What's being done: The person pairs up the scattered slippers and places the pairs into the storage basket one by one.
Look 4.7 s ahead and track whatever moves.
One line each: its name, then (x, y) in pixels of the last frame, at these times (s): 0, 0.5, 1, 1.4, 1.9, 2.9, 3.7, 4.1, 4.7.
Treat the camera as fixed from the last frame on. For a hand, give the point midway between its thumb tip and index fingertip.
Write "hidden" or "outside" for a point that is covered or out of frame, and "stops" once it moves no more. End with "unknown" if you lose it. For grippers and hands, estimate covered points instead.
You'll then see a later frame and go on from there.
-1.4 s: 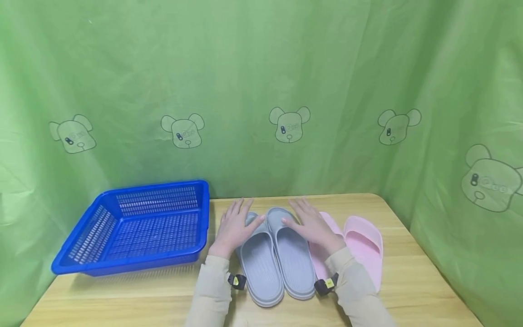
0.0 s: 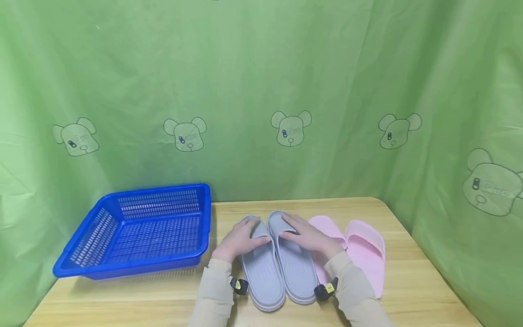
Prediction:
gray slipper: (261, 263) (260, 263) (259, 264) (258, 262) (254, 249) (249, 237) (248, 232) (251, 232) (259, 236)
gray slipper: (294, 256) (293, 257) (293, 259) (292, 258) (294, 244) (303, 227) (312, 217) (317, 213) (321, 214)
left hand: (277, 225) (276, 225) (276, 227) (276, 225) (272, 215) (261, 205) (256, 202) (256, 202) (259, 205)
right hand: (294, 221) (293, 222) (292, 223) (292, 220) (300, 211) (316, 198) (331, 189) (340, 186) (348, 185)

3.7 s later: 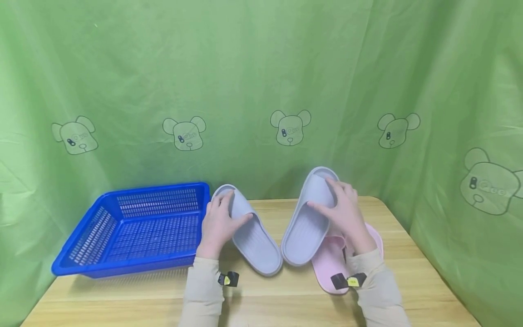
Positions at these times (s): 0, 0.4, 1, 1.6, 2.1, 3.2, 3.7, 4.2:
gray slipper: (248, 231) (250, 231) (258, 235) (264, 237) (266, 235) (266, 233) stops
left hand: (255, 201) (255, 201) (258, 204) (261, 206) stops
right hand: (330, 188) (339, 185) (347, 184) (347, 183) (343, 184) (336, 186) stops

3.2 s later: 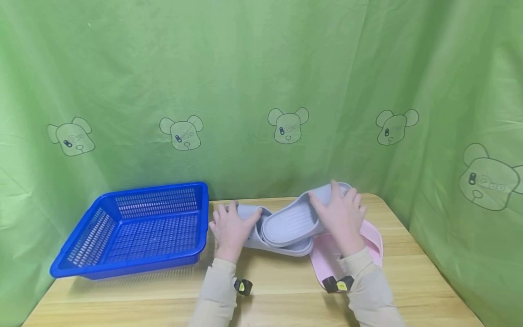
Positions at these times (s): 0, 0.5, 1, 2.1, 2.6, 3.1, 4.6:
gray slipper: (310, 215) (309, 214) (304, 214) (297, 215) (293, 217) stops
right hand: (335, 184) (339, 184) (336, 186) (333, 188) (331, 191) (326, 192) (315, 209)

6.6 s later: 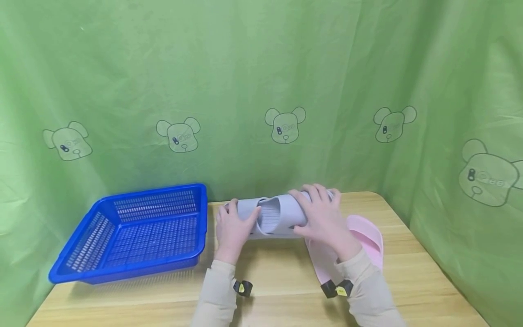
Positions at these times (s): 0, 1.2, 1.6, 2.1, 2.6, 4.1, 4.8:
gray slipper: (268, 221) (282, 217) (280, 217) (280, 215) (280, 214) (273, 214) (263, 208)
gray slipper: (282, 213) (303, 210) (302, 210) (300, 209) (299, 208) (292, 207) (281, 199)
left hand: (261, 203) (272, 218) (270, 217) (269, 215) (269, 215) (270, 214) (259, 211)
right hand: (304, 208) (327, 205) (325, 204) (323, 203) (322, 203) (315, 203) (316, 199)

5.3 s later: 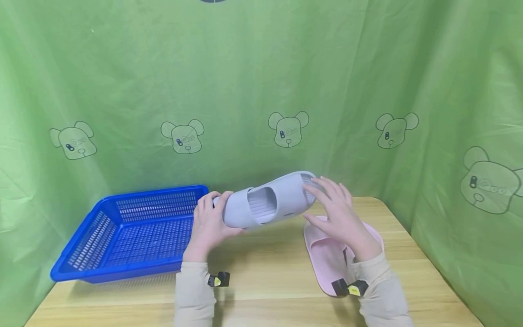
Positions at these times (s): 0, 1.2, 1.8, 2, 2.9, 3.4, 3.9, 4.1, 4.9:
gray slipper: (256, 207) (235, 201) (228, 199) (226, 198) (210, 196) (200, 196) (192, 197) (188, 197) (173, 199)
gray slipper: (275, 197) (255, 189) (248, 187) (245, 186) (229, 184) (220, 184) (212, 184) (208, 184) (193, 186)
left hand: (252, 211) (233, 208) (226, 207) (224, 207) (210, 207) (200, 207) (191, 208) (188, 208) (172, 210)
right hand: (317, 200) (310, 204) (300, 210) (298, 211) (286, 220) (281, 224) (276, 228) (274, 230) (260, 243)

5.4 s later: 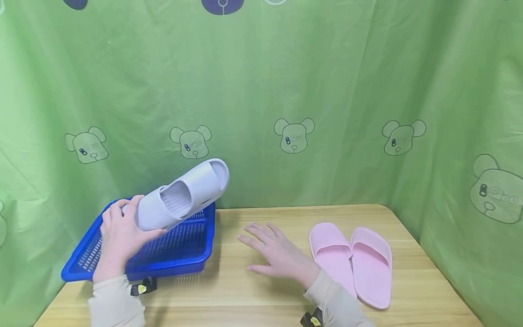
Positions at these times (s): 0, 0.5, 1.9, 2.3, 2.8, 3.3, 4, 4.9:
gray slipper: (171, 203) (165, 203) (150, 211) (151, 212) (151, 215) (154, 217) stops
gray slipper: (191, 191) (185, 192) (171, 202) (171, 206) (171, 211) (172, 214) stops
left hand: (169, 213) (162, 213) (145, 216) (145, 216) (147, 217) (149, 217) stops
right hand: (256, 251) (244, 255) unknown

